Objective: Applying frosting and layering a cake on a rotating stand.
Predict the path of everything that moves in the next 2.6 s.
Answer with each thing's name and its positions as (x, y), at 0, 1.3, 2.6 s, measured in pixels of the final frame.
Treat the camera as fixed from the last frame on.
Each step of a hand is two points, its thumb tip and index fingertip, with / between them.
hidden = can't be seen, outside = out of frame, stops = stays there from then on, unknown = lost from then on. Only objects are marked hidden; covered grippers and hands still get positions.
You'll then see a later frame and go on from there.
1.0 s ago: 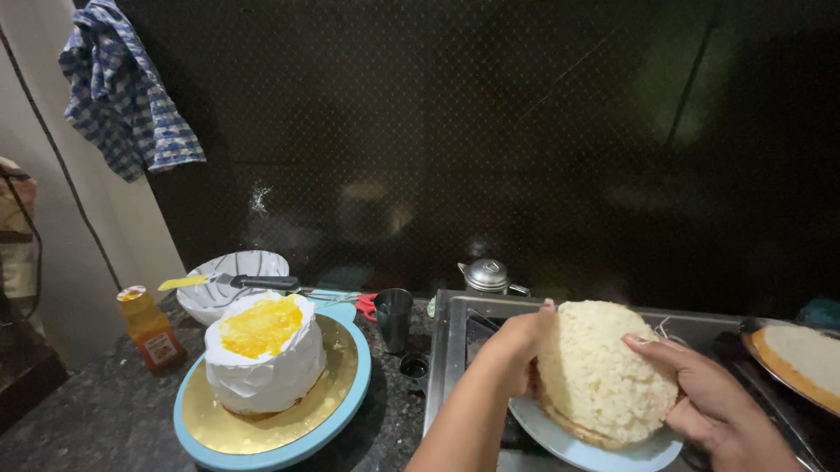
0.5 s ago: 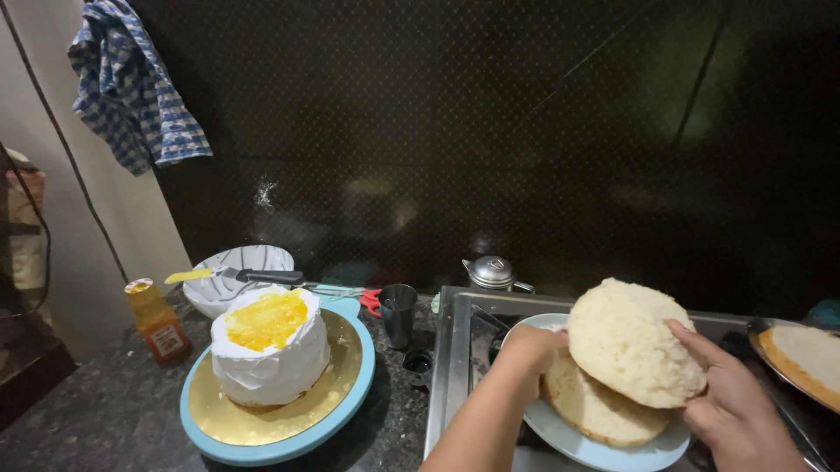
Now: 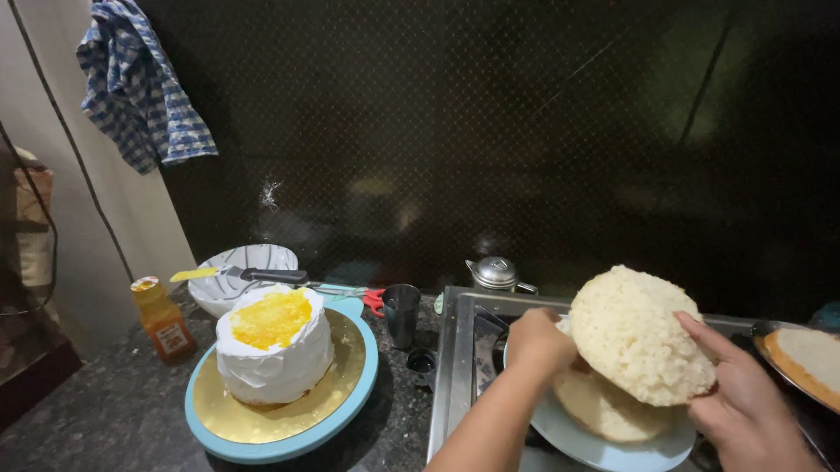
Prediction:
large crumbly sponge cake layer: (640, 336) (613, 390) hidden
smaller round sponge cake layer: (609, 405) (520, 340) (322, 302)
left hand: (580, 348)/(555, 323) (516, 332)/(487, 297) (314, 289)/(293, 261)
right hand: (689, 319)/(656, 319) (534, 328)/(536, 305) (334, 291)/(347, 268)

